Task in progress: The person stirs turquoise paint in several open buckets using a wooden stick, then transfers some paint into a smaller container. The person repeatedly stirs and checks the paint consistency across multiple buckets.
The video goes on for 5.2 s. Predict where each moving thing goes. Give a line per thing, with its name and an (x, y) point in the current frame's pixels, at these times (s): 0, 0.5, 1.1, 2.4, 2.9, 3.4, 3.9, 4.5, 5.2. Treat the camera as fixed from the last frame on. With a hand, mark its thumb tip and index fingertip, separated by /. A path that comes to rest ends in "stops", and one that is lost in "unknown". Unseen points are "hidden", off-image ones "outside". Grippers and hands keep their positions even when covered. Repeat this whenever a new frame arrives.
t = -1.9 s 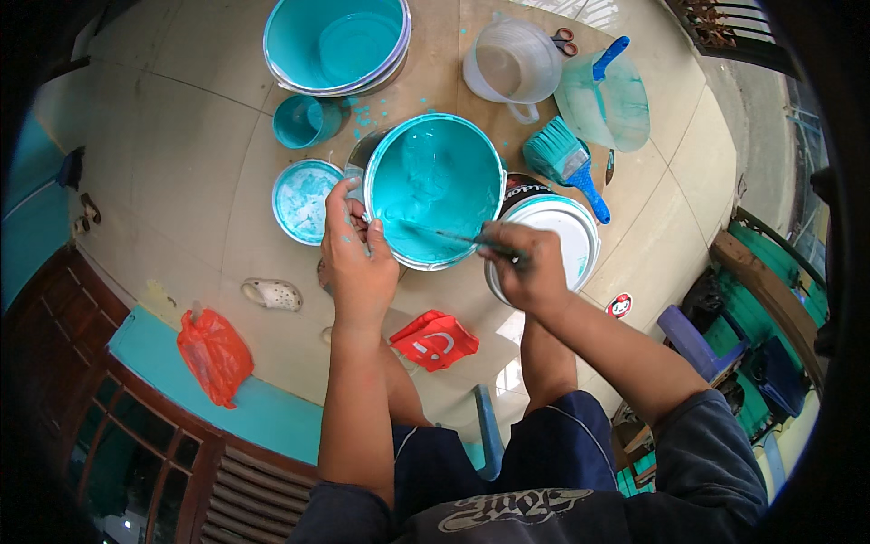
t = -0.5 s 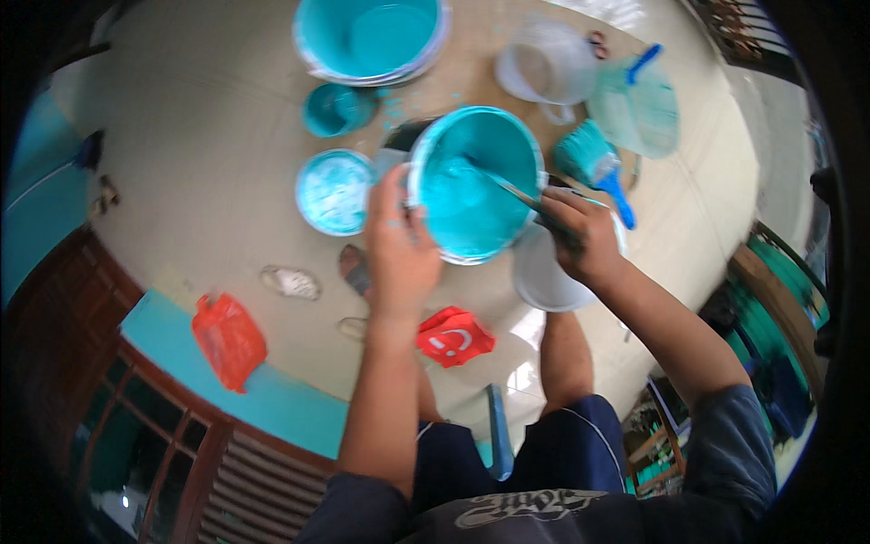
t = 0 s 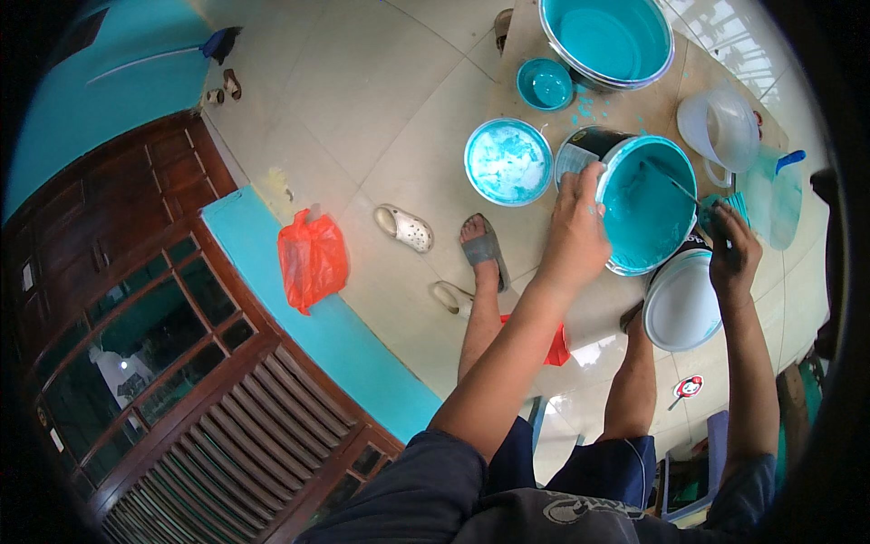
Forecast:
open bucket of turquoise paint: (636, 199) (632, 200) (622, 202) (598, 187) stops
wooden stirring stick: (680, 188) (664, 225) (650, 245) (649, 257) (668, 269) (680, 283) (701, 275) (669, 279) (692, 326)
white bucket lid with paint-coated underside: (682, 302) (682, 302) (682, 302) (682, 302) (682, 302) (669, 285) (665, 279) (664, 281) (608, 340)
left hand: (594, 212)/(599, 167) (586, 210)/(586, 166) (563, 212)/(562, 167) (588, 291)/(566, 260) (662, 337)/(674, 274) (669, 331)/(709, 260) (659, 325)/(698, 249) (657, 337)/(696, 262) (598, 388)/(634, 306)
right hand: (712, 226)/(712, 210) (697, 240)/(700, 227) (680, 263)/(681, 247) (630, 318)/(645, 289) (641, 333)/(669, 304) (657, 336)/(681, 317) (688, 318)/(710, 307) (671, 303)/(681, 290) (722, 380)/(724, 359)

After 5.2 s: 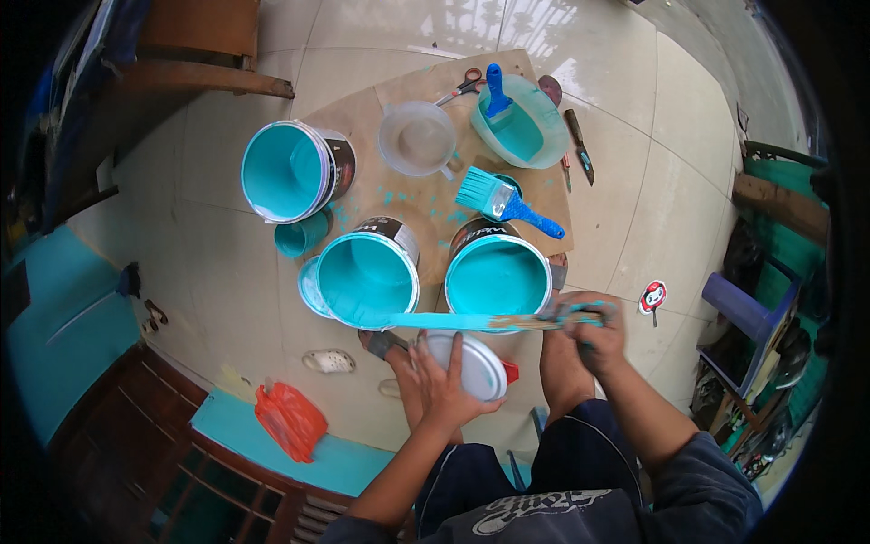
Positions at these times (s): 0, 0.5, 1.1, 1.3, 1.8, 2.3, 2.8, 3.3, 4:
wooden stirring stick: (487, 322) (576, 281) (546, 279) (548, 288) (566, 289) (571, 296) (416, 307) (416, 306) (423, 294)
white bucket lid with paint-coated underside: (465, 366) (377, 397) (340, 371) (339, 367) (386, 399) (442, 374) (358, 353) (359, 362) (368, 359)
left hand: (497, 399)/(457, 332) (358, 412)/(365, 368) (303, 365)/(317, 344) (304, 359)/(317, 339) (338, 400)/(364, 367) (386, 375)/(412, 343) (307, 376)/(325, 331) (310, 386)/(322, 346) (316, 383)/(333, 338)
right hand: (569, 331)/(557, 314) (622, 303)/(618, 290) (596, 270)/(595, 266) (611, 275)/(611, 271) (629, 279)/(631, 274) (636, 288)/(637, 278) (496, 334)/(481, 331) (480, 344)/(464, 338) (484, 293)/(480, 287)

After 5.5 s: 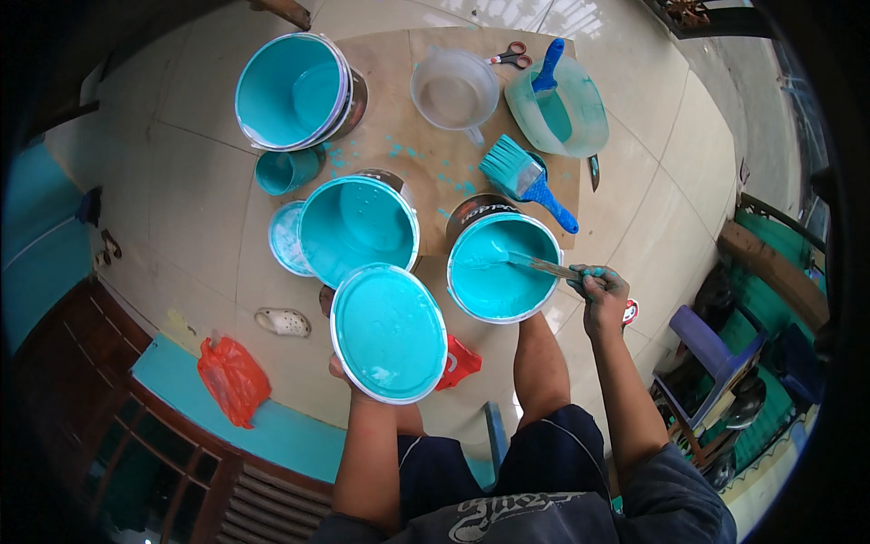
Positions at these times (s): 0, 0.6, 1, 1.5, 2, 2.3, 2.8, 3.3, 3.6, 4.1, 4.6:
wooden stirring stick: (541, 265) (531, 279) (557, 299) (460, 282) (393, 272) (386, 270) (401, 266) (432, 256) (442, 269) (558, 278) (547, 284)
white bucket lid with paint-coated underside: (389, 333) (393, 326) (413, 297) (339, 297) (303, 289) (309, 300) (317, 305) (319, 297) (318, 291) (335, 287) (357, 291)
left hand: (314, 356)/(351, 292) (326, 357)/(358, 286) (344, 311)/(382, 258) (288, 326)/(311, 261) (283, 314)/(303, 259) (293, 332)/(309, 273) (297, 339)/(313, 280) (301, 328)/(312, 273) (293, 328)/(306, 266) (307, 321)/(314, 265) (317, 335)/(333, 272)
right hand: (585, 276)/(585, 270) (595, 283)/(596, 279) (630, 305)/(632, 299) (567, 295)/(571, 288) (467, 319)/(448, 319) (452, 318)/(436, 317) (460, 309)/(439, 299) (517, 267)/(517, 262) (536, 277)/(537, 270) (618, 306)/(622, 302) (607, 303)/(609, 299)

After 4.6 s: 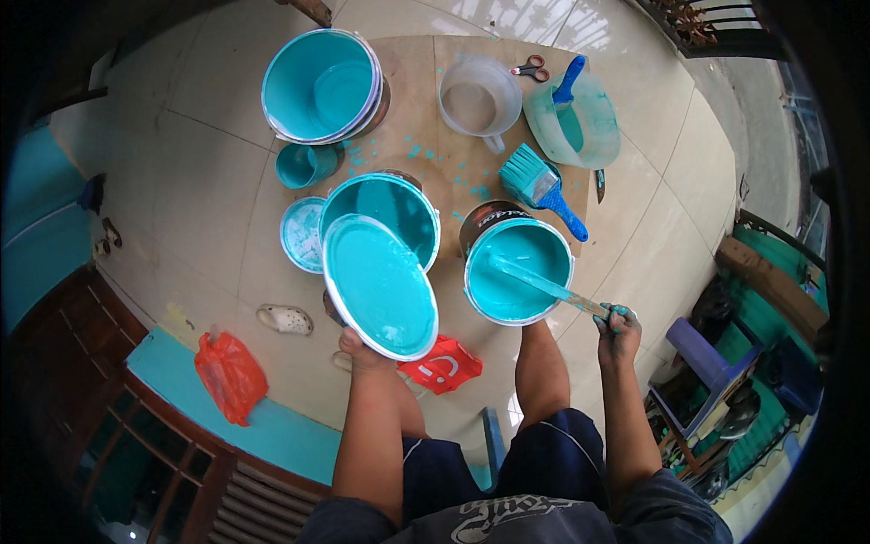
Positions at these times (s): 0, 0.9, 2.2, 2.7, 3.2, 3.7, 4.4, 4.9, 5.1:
open bucket of turquoise paint: (385, 214) (385, 214) (380, 233) (397, 234) (402, 232) (409, 226) (410, 230) (390, 227) (390, 236)
wooden stirring stick: (555, 290) (638, 350) (421, 243) (415, 217) (423, 258) (452, 199) (436, 262) (428, 247) (423, 253)
white bucket lid with paint-coated underside: (379, 287) (533, 291) (527, 264) stops
left hand: (338, 329)/(352, 268) (560, 338)/(535, 251) (335, 220)/(334, 219) (367, 235)/(359, 230) (374, 232)/(366, 233) (365, 229)/(361, 226) (366, 258)/(352, 196) (371, 257)/(349, 231) (366, 267)/(353, 257)
right hand: (612, 310)/(614, 306) (688, 350)/(690, 336) (461, 271)/(456, 260) (446, 245)/(444, 227) (442, 286)/(447, 286) (477, 225)/(480, 215) (478, 290)/(477, 276) (471, 276)/(471, 265) (469, 278)/(468, 268)

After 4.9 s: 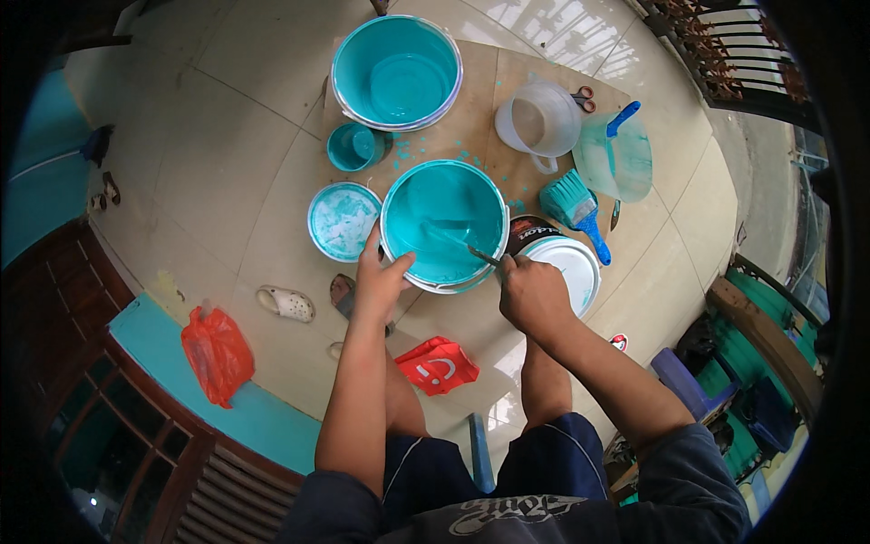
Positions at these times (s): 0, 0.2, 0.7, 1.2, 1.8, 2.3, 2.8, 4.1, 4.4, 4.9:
open bucket of turquoise paint: (443, 226) (436, 234) (448, 227) (385, 367) hidden hidden hidden hidden hidden hidden
wooden stirring stick: (473, 250) (468, 256) (467, 262) (448, 332) hidden hidden hidden hidden hidden hidden
left hand: (413, 252)/(389, 222) (402, 261)/(387, 249) (413, 238)/(402, 259) (334, 325)/(315, 352) unknown
right hand: (511, 284)/(511, 273) (509, 285)/(509, 276) (510, 288)/(511, 281) (512, 353)/(511, 342) unknown

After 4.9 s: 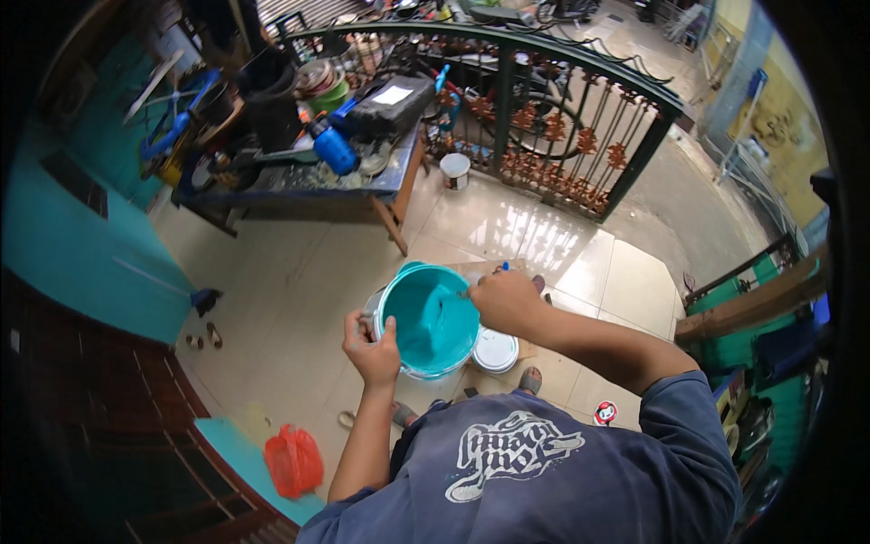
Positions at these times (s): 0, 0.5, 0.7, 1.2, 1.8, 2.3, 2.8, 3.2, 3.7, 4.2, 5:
open bucket of turquoise paint: (426, 321) (410, 329) (403, 335) (400, 338) (388, 343) (384, 335) (386, 326) (386, 328) (398, 329) (445, 322) (600, 302)
wooden stirring stick: (455, 296) (445, 354) (446, 345) (426, 313) (396, 312) (400, 362) (415, 302) (420, 347) (424, 337) (459, 349) hidden
left hand: (391, 317)/(373, 317) (380, 334)/(368, 333) (373, 342)/(362, 341) (372, 345)/(361, 344) (359, 349)/(347, 352) (353, 342)/(342, 345) (353, 334)/(341, 337) (353, 334)/(342, 338) (369, 334)/(357, 333) (416, 320)/(404, 324) (584, 286)/(580, 271)
right hand: (487, 308)/(484, 302) (472, 364)/(466, 354) (477, 345)/(466, 338) (468, 326)/(461, 315) (426, 322)/(411, 312) (430, 369)/(424, 360) (441, 312)/(440, 307) (452, 356)/(450, 349) (447, 355)/(444, 347) (473, 357)/(470, 342) (600, 336)/(603, 336)

